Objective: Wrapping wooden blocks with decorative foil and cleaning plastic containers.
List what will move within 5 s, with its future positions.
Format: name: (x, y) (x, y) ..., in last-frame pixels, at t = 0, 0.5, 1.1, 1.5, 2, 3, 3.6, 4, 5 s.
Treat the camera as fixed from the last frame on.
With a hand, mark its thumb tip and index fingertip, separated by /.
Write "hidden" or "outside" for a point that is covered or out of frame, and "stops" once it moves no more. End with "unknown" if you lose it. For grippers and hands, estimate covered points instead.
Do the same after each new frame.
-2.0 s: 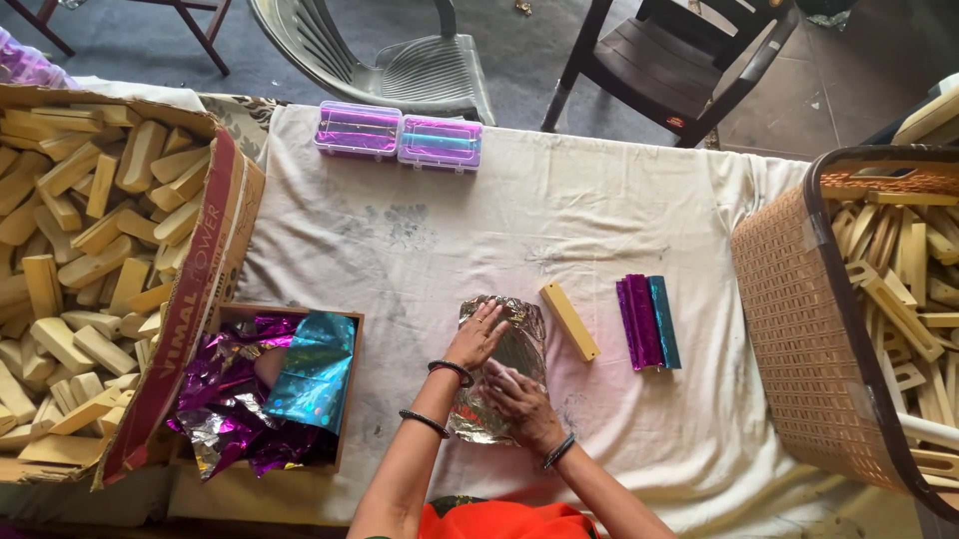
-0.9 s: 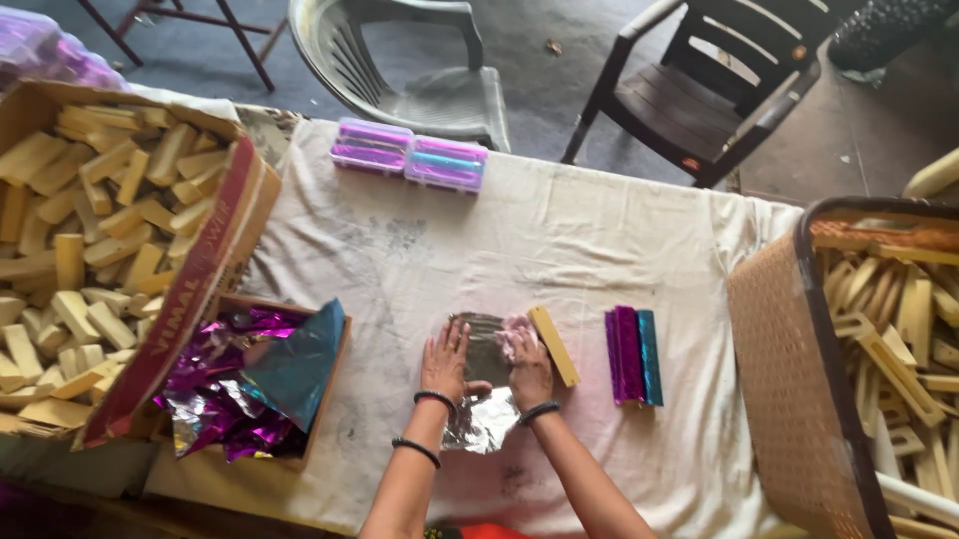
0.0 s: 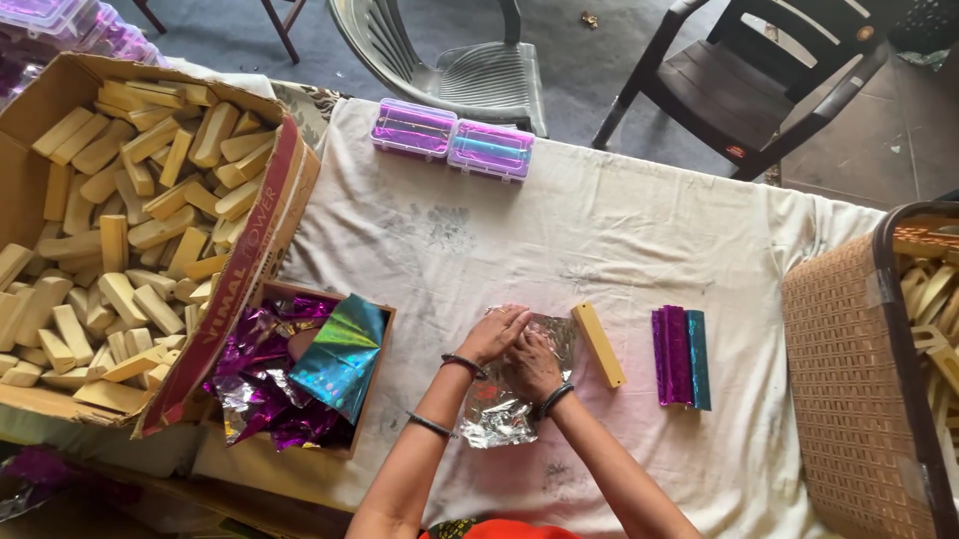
wooden block: (598, 344) (598, 344) (598, 344) (598, 344) (598, 344) (584, 334) (518, 341) (509, 334) (504, 346)
pink cloth: (529, 332) (488, 400) (534, 456) (711, 444) (713, 466) stops
left hand: (525, 317)/(525, 306) (524, 339)/(525, 322) (523, 388)/(518, 318) (524, 390)/(517, 320) (520, 390)/(516, 323) (544, 413)/(535, 355) (545, 414)/(534, 357) (543, 414)/(531, 360) (540, 425)/(531, 380)
right hand: (505, 364)/(497, 331) (478, 429)/(464, 407) (542, 480)/(524, 482) (659, 444)/(656, 419) (519, 382)/(537, 337) (581, 352)/(596, 331) (534, 351)/(533, 332) (531, 336)/(524, 318) (518, 353)/(521, 337)

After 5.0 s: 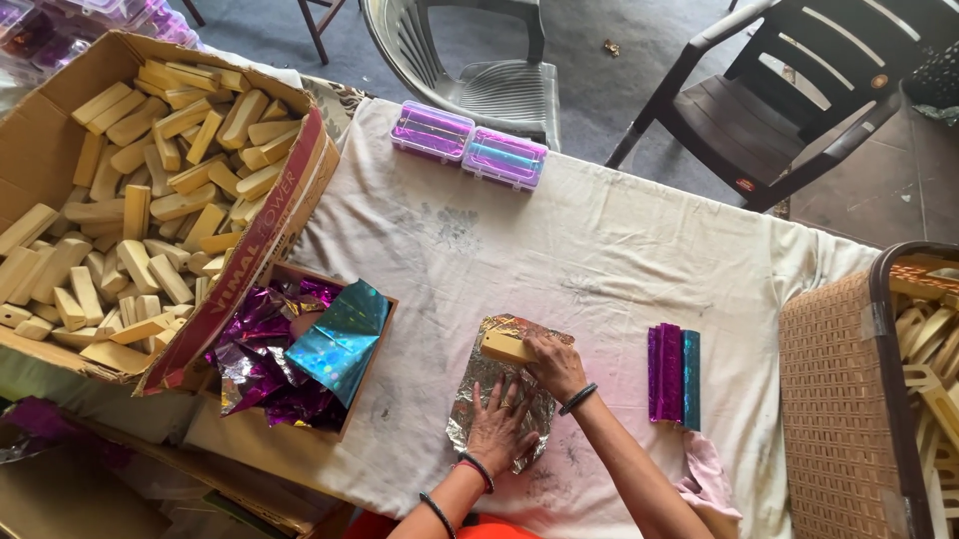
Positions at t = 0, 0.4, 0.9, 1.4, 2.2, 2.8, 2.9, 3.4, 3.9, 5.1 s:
wooden block: (512, 349) (513, 350) (523, 352) (518, 351) (520, 354) (515, 352) (521, 356) (531, 357) (528, 355) (521, 359)
left hand: (539, 433)/(535, 387) (540, 435)/(534, 387) (540, 432)/(535, 386) (540, 433)/(534, 386) (503, 333)/(506, 308) (481, 337)/(482, 328) (500, 349)/(509, 324) (500, 355)/(512, 339) (501, 355)/(512, 339) (509, 392)/(505, 356)
right hand: (524, 360)/(528, 344) (526, 363)/(526, 340) (545, 336)/(547, 331) (540, 354)/(542, 349) (541, 366)/(542, 346) (550, 363)/(544, 347) (551, 365)/(544, 347) (576, 371)/(586, 353) (554, 355)/(561, 352) (549, 374)/(549, 353)

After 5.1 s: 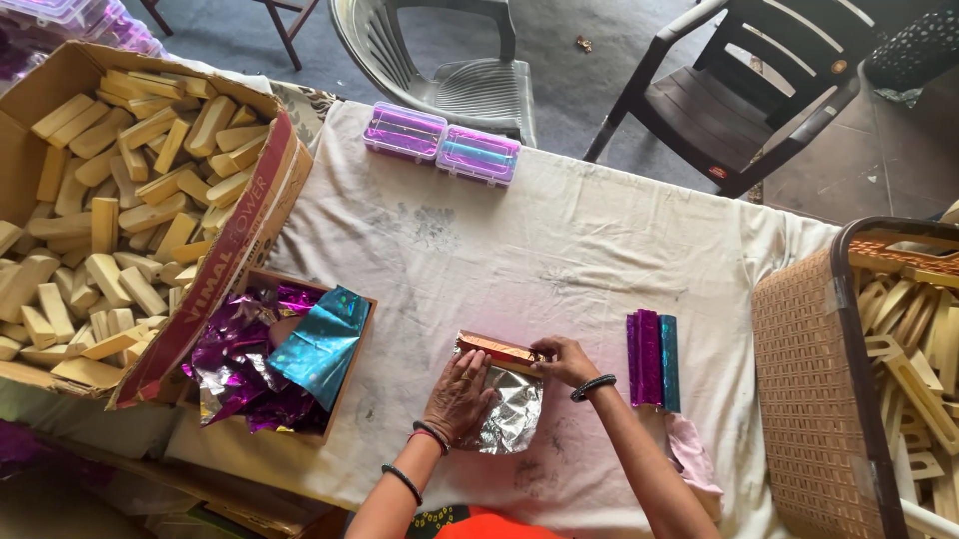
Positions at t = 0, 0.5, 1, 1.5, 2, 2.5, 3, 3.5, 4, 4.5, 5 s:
silver and copper foil sheet: (502, 395) (498, 392) (507, 395) (514, 401) (519, 378) (513, 376) (507, 386) (500, 383) (496, 379) (507, 379) (507, 385)
wooden block: (502, 355) (499, 360) (514, 353) (527, 359) (532, 360) (526, 354) (509, 356) stops
left hand: (491, 389)/(486, 353) (503, 435)/(494, 392) (524, 452)/(516, 405) (506, 365)/(511, 339) (500, 345)/(508, 340) (502, 346)/(509, 337) (489, 362)/(488, 327) (521, 414)/(517, 393) (510, 417)/(503, 413) (462, 345)/(479, 347) (473, 344)/(473, 332)
right hand: (531, 368)/(530, 348) (536, 376)/(537, 355) (544, 374)/(552, 350) (546, 377)/(552, 351) (542, 380)/(550, 351) (534, 364)/(536, 349) (531, 371)/(537, 354) (528, 382)/(536, 362) stops

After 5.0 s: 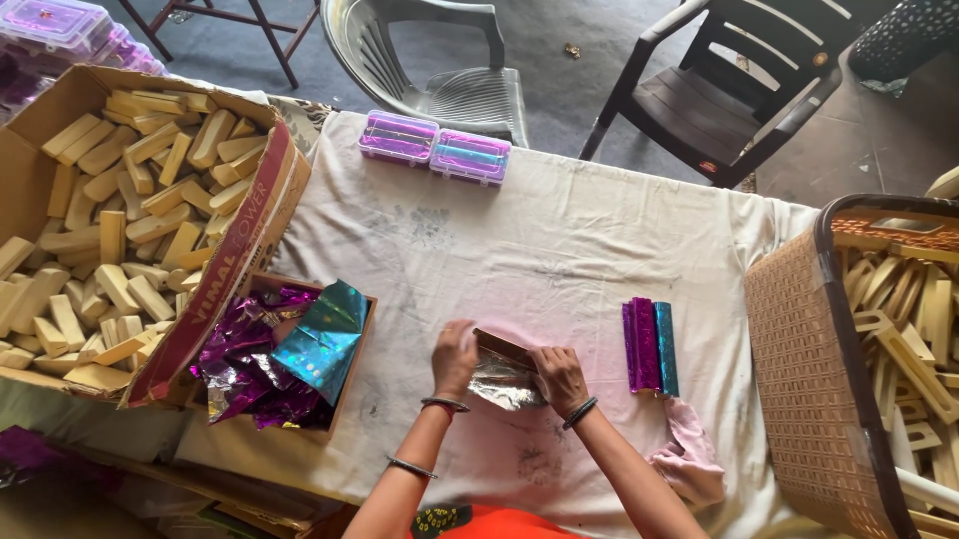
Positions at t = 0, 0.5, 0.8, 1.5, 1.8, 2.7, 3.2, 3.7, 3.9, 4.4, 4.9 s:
wooden block: (505, 349) (520, 361) (520, 363) (502, 356) (499, 360) (517, 369) (515, 370) (517, 377) stops
left hand: (471, 335)/(470, 323) (499, 353)/(510, 341) (497, 355)/(510, 340) (519, 446)/(512, 432) (522, 449)/(515, 434) (507, 359)/(510, 340) (501, 373)/(502, 358) (498, 382)/(499, 368) (500, 381)/(503, 350) (492, 373)/(498, 360) (500, 371)/(501, 355)

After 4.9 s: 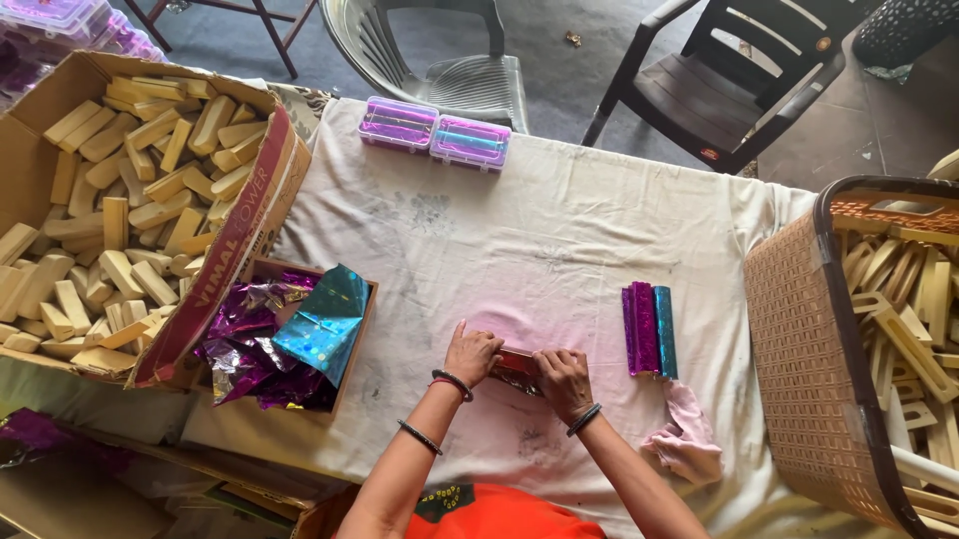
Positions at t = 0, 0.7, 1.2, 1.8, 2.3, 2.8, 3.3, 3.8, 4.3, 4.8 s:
silver and copper foil sheet: (515, 368) (512, 367) (513, 380) (507, 386) (498, 393) (566, 342) (602, 317) (609, 318) (611, 312) (620, 327)
wooden block: (515, 364) (512, 366) (513, 380) (507, 386) (498, 393) (566, 342) (602, 317) (609, 318) (611, 312) (620, 327)
left hand: (500, 357)/(500, 341) (495, 371)/(498, 352) (498, 382)/(498, 353) (488, 391)/(490, 376) (488, 455)/(488, 439) (479, 449)/(470, 442) (483, 431)/(473, 445) stops
right hand: (533, 368)/(535, 352) (530, 383)/(532, 357) (532, 394)/(531, 368) (524, 401)/(528, 382) (537, 397)/(527, 378) (568, 379)/(581, 353) (595, 350)/(610, 334) (596, 351)/(615, 337) (595, 349)/(587, 322) (603, 347)/(600, 325)

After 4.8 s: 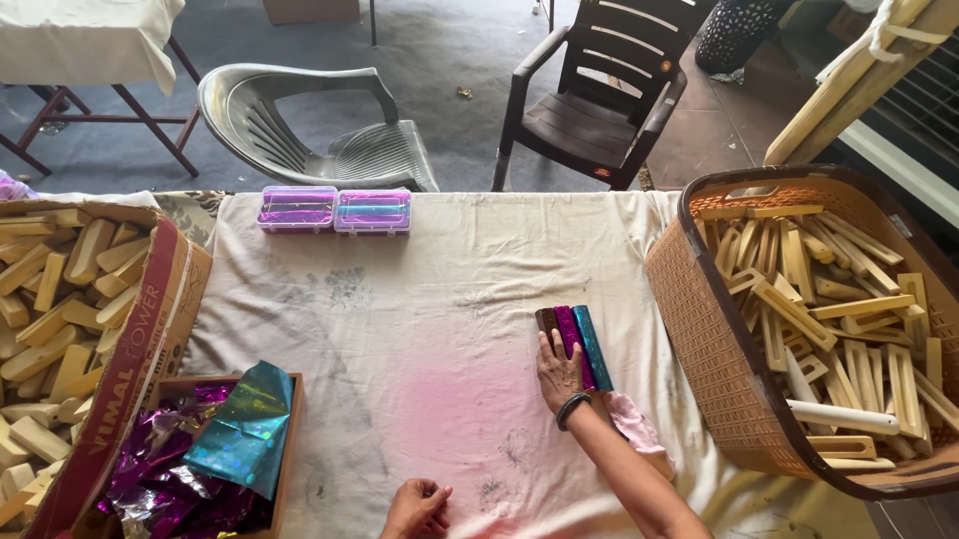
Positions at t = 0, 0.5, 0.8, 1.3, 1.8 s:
pink cloth: (635, 434) (635, 434) (635, 434) (608, 446) (574, 413)
right hand: (550, 368)/(542, 347) (545, 397)/(524, 381) (571, 475)/(565, 447) (598, 464)/(602, 444) (572, 443)/(577, 427)

